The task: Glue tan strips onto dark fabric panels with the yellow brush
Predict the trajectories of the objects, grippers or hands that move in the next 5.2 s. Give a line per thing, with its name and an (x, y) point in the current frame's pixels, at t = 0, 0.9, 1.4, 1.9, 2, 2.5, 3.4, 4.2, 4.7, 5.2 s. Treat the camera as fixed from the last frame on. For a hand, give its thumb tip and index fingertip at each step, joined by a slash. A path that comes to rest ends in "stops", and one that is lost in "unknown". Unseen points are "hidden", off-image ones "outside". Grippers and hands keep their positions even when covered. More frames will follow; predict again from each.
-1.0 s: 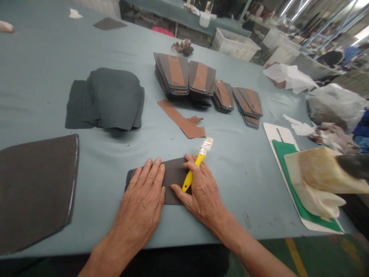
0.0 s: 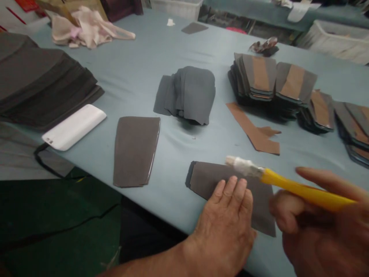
yellow glue brush: (291, 186) (237, 174) (238, 174) (236, 183) (236, 182) (242, 178) (353, 221) (357, 167) (299, 128) (368, 104)
dark brown fabric panel: (231, 192) (222, 187) (219, 186) (221, 178) (220, 175) (212, 182) (230, 185) hidden hidden (221, 186)
tan strip: (251, 131) (251, 131) (251, 131) (251, 131) (251, 131) (251, 131) (251, 131) (251, 131) (250, 123) (281, 114)
tan strip: (270, 132) (270, 132) (270, 132) (270, 132) (270, 132) (270, 132) (270, 132) (270, 132) (270, 132) (289, 132)
left hand: (258, 228)/(251, 192) (253, 221)/(258, 189) (253, 224)/(256, 191) (250, 221)/(260, 195) (251, 223)/(261, 194) (253, 225)/(256, 190) (247, 223)/(251, 189) unknown
right hand: (339, 198)/(289, 177) (229, 163)/(221, 172) (231, 162)/(221, 170) (230, 169)/(222, 181) (231, 168)/(222, 180) (240, 165)/(227, 172) outside/(326, 213) (331, 160)/(315, 154) (273, 129)/(279, 128) (320, 112)/(323, 115)

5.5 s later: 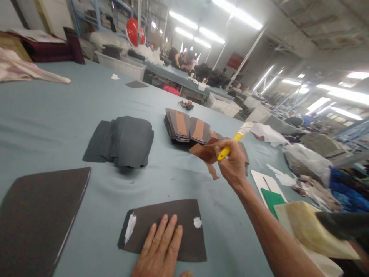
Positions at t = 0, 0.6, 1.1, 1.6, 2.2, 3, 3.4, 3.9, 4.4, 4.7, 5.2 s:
yellow glue brush: (235, 141) (262, 147) (255, 246) (258, 237) outside (233, 265) (224, 261) (181, 231) (155, 211) (152, 209) (151, 206)
tan strip: (204, 152) (224, 158) outside outside outside outside (192, 273) (158, 256) (142, 236) (139, 234) (143, 234)
tan strip: (212, 171) (187, 174) stops
left hand: (186, 263)/(181, 229) (181, 227)/(178, 202) outside/(208, 262) outside outside outside outside outside/(159, 271) outside/(155, 264) outside/(154, 264) outside/(152, 268)
right hand: (219, 147)/(222, 147) (236, 152)/(245, 153) (229, 264)/outside (227, 242)/(243, 255) outside (210, 274)/outside (202, 273)/outside (160, 248)/(167, 251) (139, 227)/(149, 223) (135, 226)/(145, 222) (136, 225)/(145, 221)

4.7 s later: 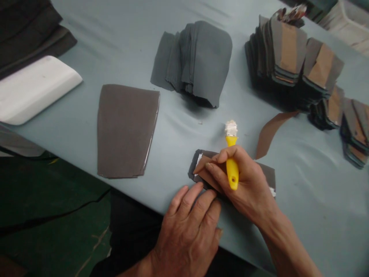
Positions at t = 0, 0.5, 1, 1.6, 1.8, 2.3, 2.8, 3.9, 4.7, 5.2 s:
yellow glue brush: (232, 155) (230, 152) (230, 151) (230, 150) (230, 149) (231, 149) (232, 147) (230, 146) (229, 145) (302, 179)
tan strip: (212, 173) (217, 175) (217, 174) (218, 173) (217, 173) (213, 171) (212, 169) (209, 167) (216, 169) (242, 177)
left hand: (217, 220)/(221, 202) (217, 220)/(220, 204) (216, 222)/(220, 208) (193, 185)/(201, 173) (195, 184)/(201, 173) (197, 185)/(200, 174) (197, 184)/(202, 174) (200, 185)/(204, 173) (200, 176)/(204, 174) (200, 176)/(207, 172)
right hand: (208, 164)/(218, 164) (210, 163)/(219, 163) (208, 163)/(217, 162) (210, 164)/(217, 162) (210, 163)/(217, 162) (209, 160)/(217, 159) (209, 159)/(218, 159) (211, 159)/(216, 158) (210, 159)/(215, 156) (274, 186)/(285, 189)

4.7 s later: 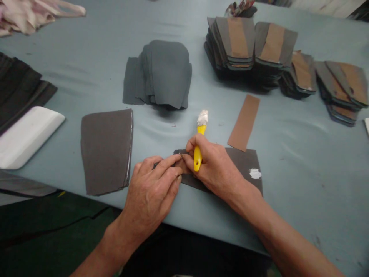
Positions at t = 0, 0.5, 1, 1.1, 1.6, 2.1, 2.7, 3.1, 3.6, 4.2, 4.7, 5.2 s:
yellow glue brush: (200, 141) (268, 155) (291, 156) (289, 157) (288, 157) (335, 159) (272, 160) (295, 167) (278, 173) (279, 174) (276, 173) (272, 190)
dark brown fabric panel: (218, 172) (218, 172) (218, 172) (218, 172) (218, 172) (218, 172) (218, 172) (222, 174) (219, 172) (217, 170) (216, 169) (215, 208)
tan strip: (193, 165) (216, 167) (222, 166) (221, 167) (221, 166) (214, 166) (216, 166) (223, 169) (218, 169) (220, 169) (220, 169) (216, 210)
left hand: (177, 175)/(183, 173) (179, 176)/(185, 170) (177, 174)/(183, 170) (177, 174)/(183, 170) (177, 176)/(182, 170) (179, 178)/(182, 170) (180, 176)/(184, 170) (178, 175)/(183, 172) (177, 175)/(181, 174) (184, 164)/(185, 157) (182, 162)/(186, 158) (160, 234)/(160, 224)
right hand: (187, 157)/(189, 154) (247, 168)/(256, 169) (265, 166)/(272, 164) (265, 166)/(272, 164) (266, 166)/(271, 166) (289, 164)/(302, 166) (251, 172)/(252, 178) (264, 176)/(266, 181) (255, 183)/(256, 187) (259, 181)/(255, 185) (257, 180)/(254, 184) (257, 202)/(253, 206)

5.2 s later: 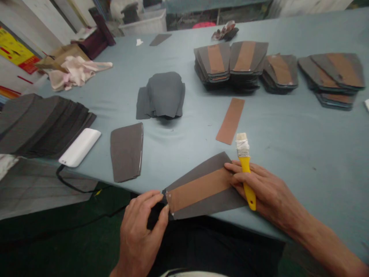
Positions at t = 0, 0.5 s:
left hand: (161, 206)/(160, 200) (169, 204)/(182, 208)

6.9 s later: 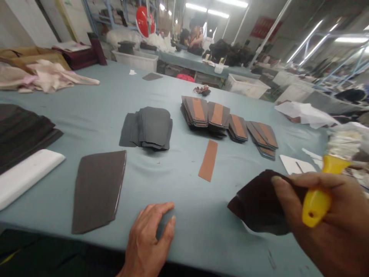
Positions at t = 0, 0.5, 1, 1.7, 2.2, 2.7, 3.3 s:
yellow glue brush: (329, 178) (267, 202) (233, 215) (243, 210) (208, 197) (173, 183) (130, 199)
dark grey fabric panel: (262, 204) (212, 218) (175, 229) (193, 219) (188, 212) (159, 212) (159, 212)

